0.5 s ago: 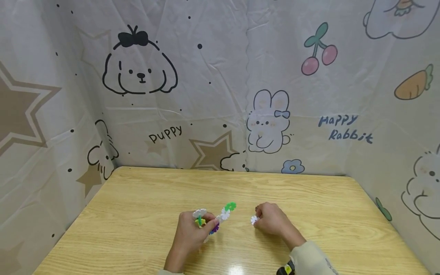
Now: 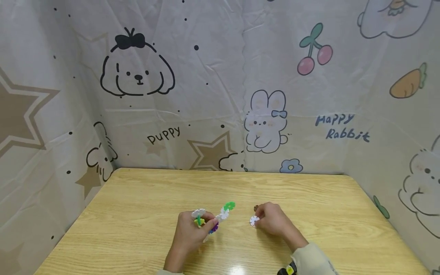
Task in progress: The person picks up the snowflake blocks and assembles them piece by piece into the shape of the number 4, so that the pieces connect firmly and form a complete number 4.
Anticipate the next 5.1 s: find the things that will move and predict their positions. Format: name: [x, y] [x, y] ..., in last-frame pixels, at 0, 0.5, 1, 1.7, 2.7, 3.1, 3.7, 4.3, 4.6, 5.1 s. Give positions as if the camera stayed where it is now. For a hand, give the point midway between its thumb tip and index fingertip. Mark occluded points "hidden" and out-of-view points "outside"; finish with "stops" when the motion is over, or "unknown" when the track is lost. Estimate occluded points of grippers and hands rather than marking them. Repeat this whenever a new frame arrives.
white snowflake block: [254, 221] [254, 221] [249, 219] [240, 221] [234, 221] [233, 223] [233, 223] [228, 219] stops
right hand: [255, 220] [257, 220] [251, 219] [241, 221] [234, 221] [233, 223] [232, 222] [231, 215] [235, 214] [240, 213]

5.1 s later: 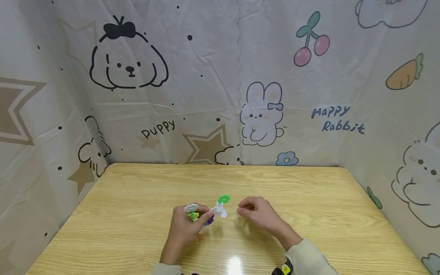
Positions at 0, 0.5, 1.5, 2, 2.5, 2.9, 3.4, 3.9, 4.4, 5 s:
brown snowflake block: hidden hidden [253, 201] [254, 201] [253, 201] [253, 202] [247, 206] [241, 210] [236, 213] [231, 214]
right hand: [237, 207] [244, 203] [252, 199] [253, 201] [254, 200] [254, 203] [247, 206] [241, 209] [237, 212] [232, 214]

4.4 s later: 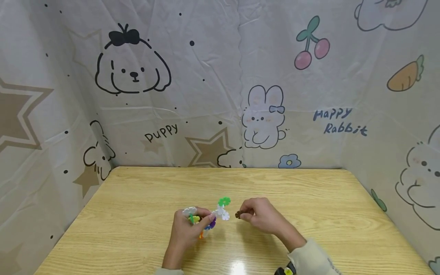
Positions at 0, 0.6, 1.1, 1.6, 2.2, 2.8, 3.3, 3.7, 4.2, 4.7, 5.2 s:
multicolored snowflake block assembly: [210, 222] [212, 223] [212, 224] [214, 224] [214, 223] [214, 224] [215, 225] [215, 226] [218, 229] stops
brown snowflake block: [239, 215] [234, 216] [233, 217] [231, 217] [232, 216] [233, 220] [232, 222] [234, 227] [235, 236] [236, 237] [240, 237]
left hand: [214, 213] [215, 214] [215, 215] [217, 215] [217, 214] [218, 215] [218, 216] [219, 217] [222, 221] stops
right hand: [240, 214] [234, 216] [233, 217] [232, 218] [231, 217] [231, 219] [232, 221] [235, 214] [231, 217] [231, 222] [232, 222]

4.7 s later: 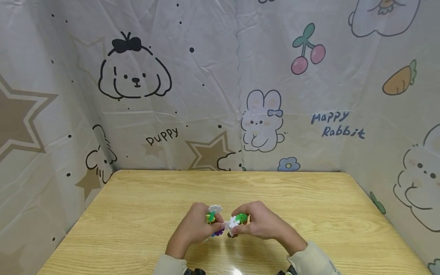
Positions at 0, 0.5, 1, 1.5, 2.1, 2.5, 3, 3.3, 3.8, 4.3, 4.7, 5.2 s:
multicolored snowflake block assembly: [219, 230] [219, 228] [219, 226] [220, 220] [220, 220] [221, 217] [219, 214] [217, 215] stops
white snowflake block: hidden hidden hidden [233, 224] [232, 225] [233, 223] [231, 223] [229, 224] [227, 226] [226, 229] [227, 229] [223, 228]
brown snowflake block: [232, 235] [235, 233] [236, 234] [250, 233] stops
left hand: [224, 224] [224, 221] [223, 214] [217, 210] [215, 218] [213, 223] [223, 219] [227, 218] [224, 219] stops
right hand: [230, 224] [231, 224] [232, 220] [236, 217] [237, 217] [238, 215] [236, 212] [235, 213] [232, 219] [233, 220] [235, 221] [245, 216]

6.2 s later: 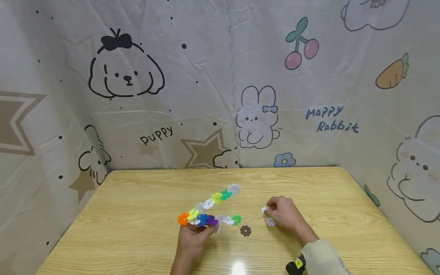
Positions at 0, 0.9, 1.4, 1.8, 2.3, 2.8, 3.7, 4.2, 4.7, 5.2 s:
multicolored snowflake block assembly: [210, 218] [209, 219] [209, 219] [210, 218] [212, 219] [215, 219] [218, 220] stops
white snowflake block: [217, 228] [216, 229] [217, 229] [217, 229] [219, 229] [222, 229] [225, 230] [226, 229] hidden hidden
white snowflake block: [265, 210] [265, 210] [266, 211] [266, 211] [259, 207] [251, 206] [237, 208] [234, 211] stops
left hand: [216, 220] [215, 220] [215, 220] [216, 219] [218, 219] [221, 219] stops
right hand: [264, 207] [265, 209] [265, 211] [267, 210] [261, 208] [253, 207] [239, 209] [235, 210] [237, 214] [235, 214]

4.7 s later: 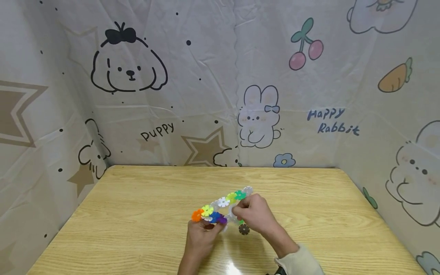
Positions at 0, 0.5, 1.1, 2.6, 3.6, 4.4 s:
multicolored snowflake block assembly: [219, 216] [218, 215] [218, 214] [211, 211] stops
white snowflake block: [232, 212] [232, 212] [231, 210] [225, 206] stops
left hand: [226, 218] [224, 218] [225, 216] [219, 214] stops
right hand: [237, 213] [235, 212] [233, 211] [255, 209] [267, 215] [268, 219]

